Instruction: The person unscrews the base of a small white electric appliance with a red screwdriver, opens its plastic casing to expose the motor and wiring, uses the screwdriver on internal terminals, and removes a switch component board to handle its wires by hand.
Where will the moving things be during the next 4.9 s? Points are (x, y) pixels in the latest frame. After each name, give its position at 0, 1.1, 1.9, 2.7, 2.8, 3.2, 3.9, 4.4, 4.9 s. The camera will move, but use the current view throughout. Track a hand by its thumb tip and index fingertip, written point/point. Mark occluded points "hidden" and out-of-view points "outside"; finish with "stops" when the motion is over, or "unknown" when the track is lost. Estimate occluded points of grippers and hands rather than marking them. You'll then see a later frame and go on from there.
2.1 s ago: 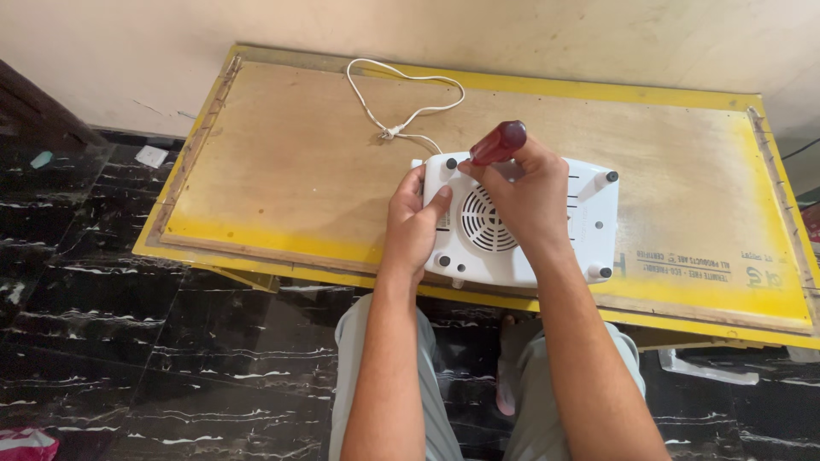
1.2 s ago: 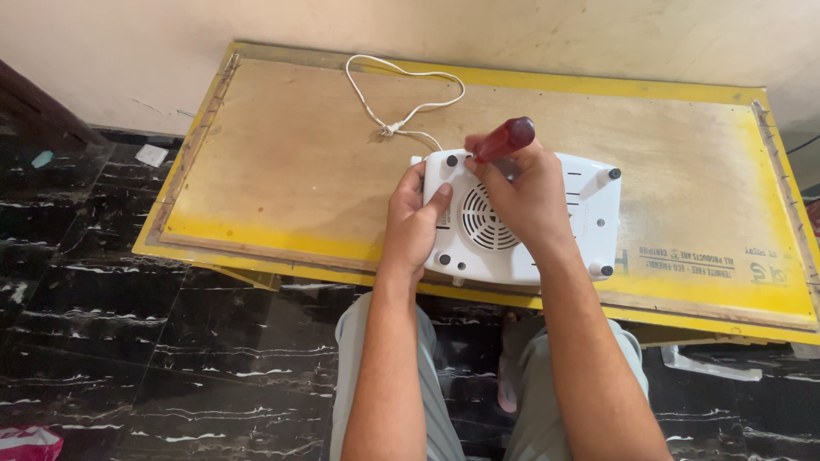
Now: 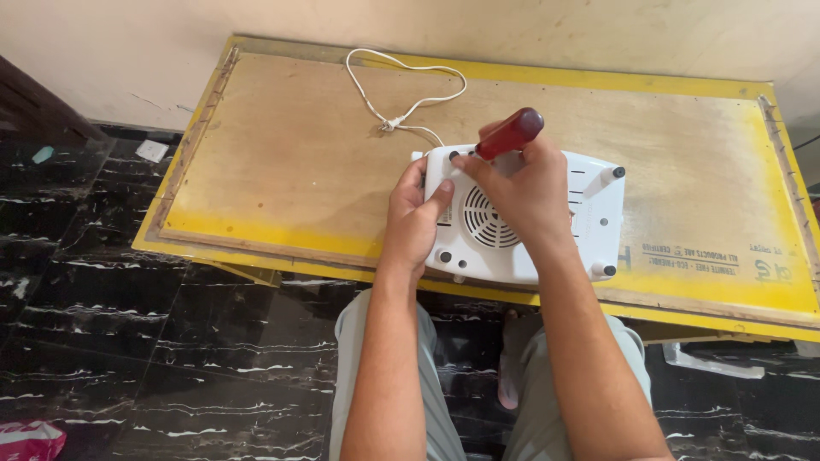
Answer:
red-handled screwdriver: (501, 140) (598, 110) (708, 165) (682, 171) (679, 172) (667, 175) stops
white vented base cover: (523, 215) (523, 209) (544, 203) (555, 186) (556, 187) (554, 187) (530, 190) (518, 192) (525, 175)
white appliance housing with motor and cord: (516, 218) (516, 212) (538, 206) (548, 192) (549, 192) (548, 192) (531, 193) (518, 194) (523, 180)
left hand: (452, 181)/(450, 155) (451, 174)/(446, 153) (468, 166)/(464, 144) (472, 153)/(468, 131) (473, 151)/(468, 129) (475, 156)/(468, 128) (461, 160)/(454, 149) (452, 164)/(442, 136) (466, 139)/(462, 115)
right hand: (462, 162)/(483, 145) (525, 132)/(529, 125) (693, 176)/(676, 191) (619, 212)/(627, 215) (621, 212)/(629, 218) (676, 171)/(635, 195) (636, 186)/(609, 201) (613, 193)/(603, 208) (610, 187)/(604, 205)

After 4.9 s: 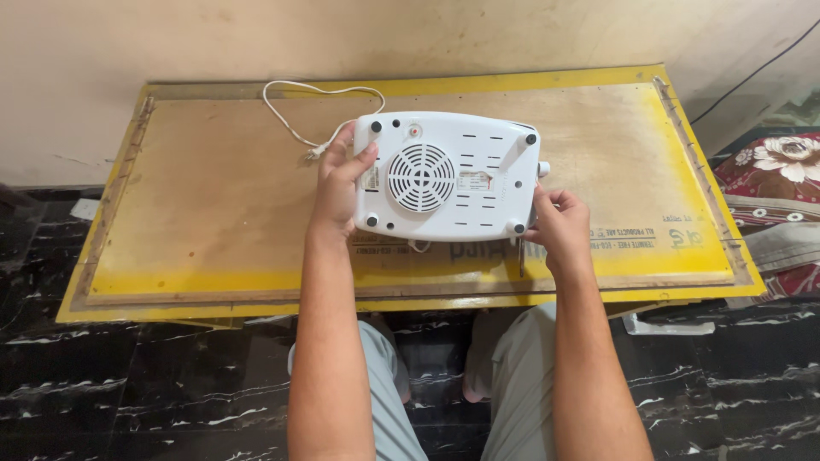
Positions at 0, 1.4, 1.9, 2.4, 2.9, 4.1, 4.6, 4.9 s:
white vented base cover: (446, 177) (407, 213) (399, 227) (402, 229) (402, 243) (405, 266) (402, 267) (391, 271)
white appliance housing with motor and cord: (448, 182) (426, 198) (435, 191) stops
left hand: (374, 146)/(370, 121) (300, 209)/(310, 187) (304, 248)/(325, 226) (302, 256)/(327, 231) (300, 256)/(321, 232) (304, 258)/(327, 230) (302, 251)/(326, 228) (293, 254)/(317, 229)
right hand: (535, 178)/(533, 197) (483, 241)/(474, 233) (474, 245)/(467, 238) (472, 253)/(463, 241) (451, 259)/(454, 245) (452, 292)/(462, 239) (449, 295)/(465, 246) (440, 298)/(455, 252)

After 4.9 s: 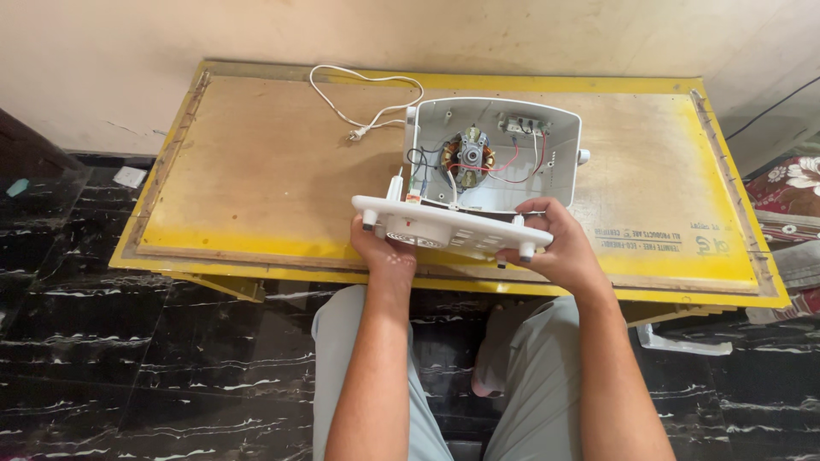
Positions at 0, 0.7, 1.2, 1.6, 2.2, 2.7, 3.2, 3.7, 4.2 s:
white vented base cover: (451, 228) (429, 234) (425, 224) (429, 237) (425, 234) (429, 235) (427, 247) (434, 251) (408, 240)
left hand: (353, 205)/(377, 183) (353, 207)/(370, 193) (387, 223)/(417, 220) (471, 245)/(490, 237) (471, 244)/(485, 239) (343, 227)/(363, 231) (351, 190)/(364, 202) (362, 214)/(367, 213) (359, 209)/(369, 212)
right hand: (501, 256)/(519, 211) (490, 258)/(507, 214) (486, 255)/(503, 214) (502, 267)/(502, 219) (502, 264)/(500, 222) (499, 261)/(504, 221) (496, 266)/(506, 221) (493, 283)/(503, 219) (433, 240)/(422, 207)

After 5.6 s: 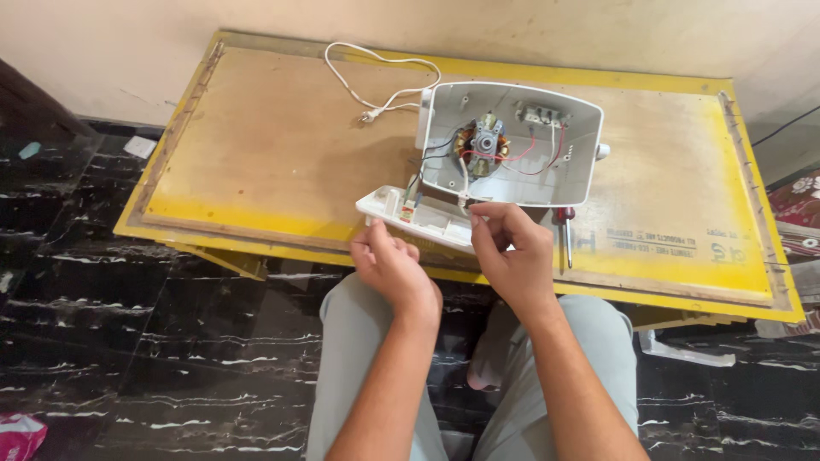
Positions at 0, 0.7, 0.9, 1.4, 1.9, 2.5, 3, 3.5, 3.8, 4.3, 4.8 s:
white vented base cover: (430, 223) (430, 223) (430, 223) (430, 223) (430, 223) (430, 223) (430, 223) (430, 223) (422, 229) (417, 228) (402, 218)
bunch of small metal screws: hidden (447, 221) (451, 218) (451, 219) (451, 217) (472, 216) (605, 208) (597, 238) (599, 237) (594, 238) (589, 240)
left hand: (373, 221)/(381, 230) (415, 193)/(454, 190) (433, 194)/(461, 188) (419, 195)/(448, 208) (412, 195)/(466, 192) (451, 202)/(480, 171) (408, 189)/(411, 162) (423, 209)/(423, 234) (458, 253)/(425, 275) (447, 231)/(432, 246) (424, 214)/(422, 233)
right hand: (477, 220)/(477, 213) (463, 243)/(456, 226) (462, 244)/(456, 229) (469, 220)/(474, 217) (461, 229)/(465, 219) (470, 226)/(479, 222) (603, 207)/(609, 206) (594, 231)/(601, 228) (594, 229)/(605, 226) (590, 225)/(610, 221) (505, 189)/(494, 234)

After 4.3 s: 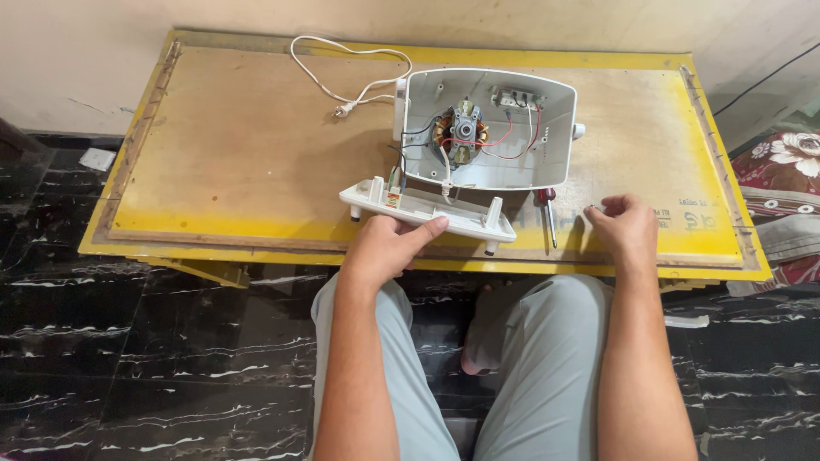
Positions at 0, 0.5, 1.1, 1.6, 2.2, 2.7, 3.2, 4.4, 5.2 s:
white vented base cover: (427, 213) (410, 204) (395, 190) (374, 190) (343, 170) (350, 153) (363, 156) (349, 183) (361, 190)
white appliance housing with motor and cord: (487, 129) (487, 129) (488, 130) (485, 140) (480, 167) (477, 168) (476, 168) (467, 156) (481, 164)
left hand: (443, 217)/(427, 235) (416, 202)/(416, 223) (398, 188)/(387, 205) (367, 180)/(357, 194) (346, 169)/(336, 170) (367, 157)/(350, 151) (374, 177)/(349, 140) (346, 189)/(316, 155) (332, 193)/(310, 172)
right hand: (584, 198)/(603, 193) (497, 168)/(490, 217) (486, 160)/(467, 174) (487, 179)/(465, 186) (484, 211)/(466, 215) (483, 211)/(465, 217) (479, 213)/(458, 216) (471, 197)/(455, 200) (493, 204)/(477, 210)

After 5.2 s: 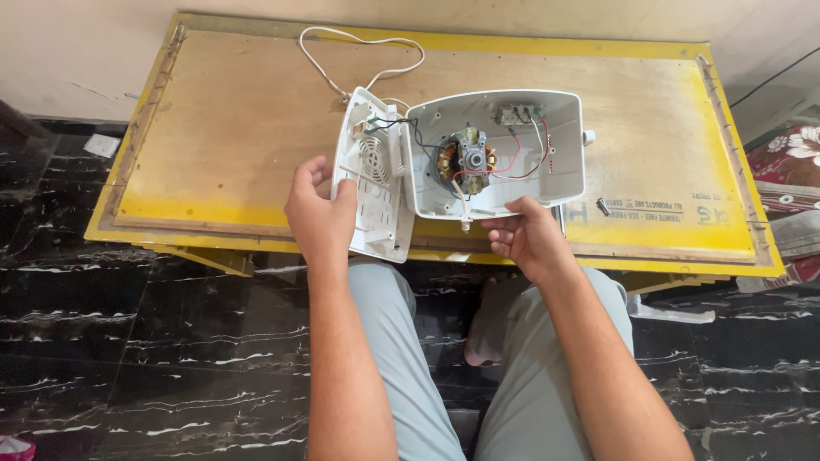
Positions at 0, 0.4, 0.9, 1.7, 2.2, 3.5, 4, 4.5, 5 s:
red-handled screwdriver: (560, 216) (560, 216) (560, 216) (560, 216) (560, 216) hidden (631, 104) (666, 131) (620, 117)
white vented base cover: (373, 177) (369, 177) (368, 173) (364, 174) (351, 167) stops
white appliance housing with motor and cord: (496, 154) (486, 157) (485, 162) (474, 164) (470, 159) stops
left hand: (344, 179)/(322, 157) (341, 181)/(326, 163) (341, 180)/(327, 163) (373, 167)/(351, 149) (387, 178)/(386, 159) (388, 164)/(387, 154) (389, 162)/(388, 153) (389, 164)/(388, 155) (462, 142)/(453, 138)
right hand: (506, 195)/(489, 201) (495, 200)/(475, 207) (491, 206)/(464, 218) (468, 212)/(477, 242) (548, 178)/(535, 189) (540, 164)/(546, 162) (585, 131)/(606, 130) (598, 151)/(621, 124) (550, 157)/(545, 140)

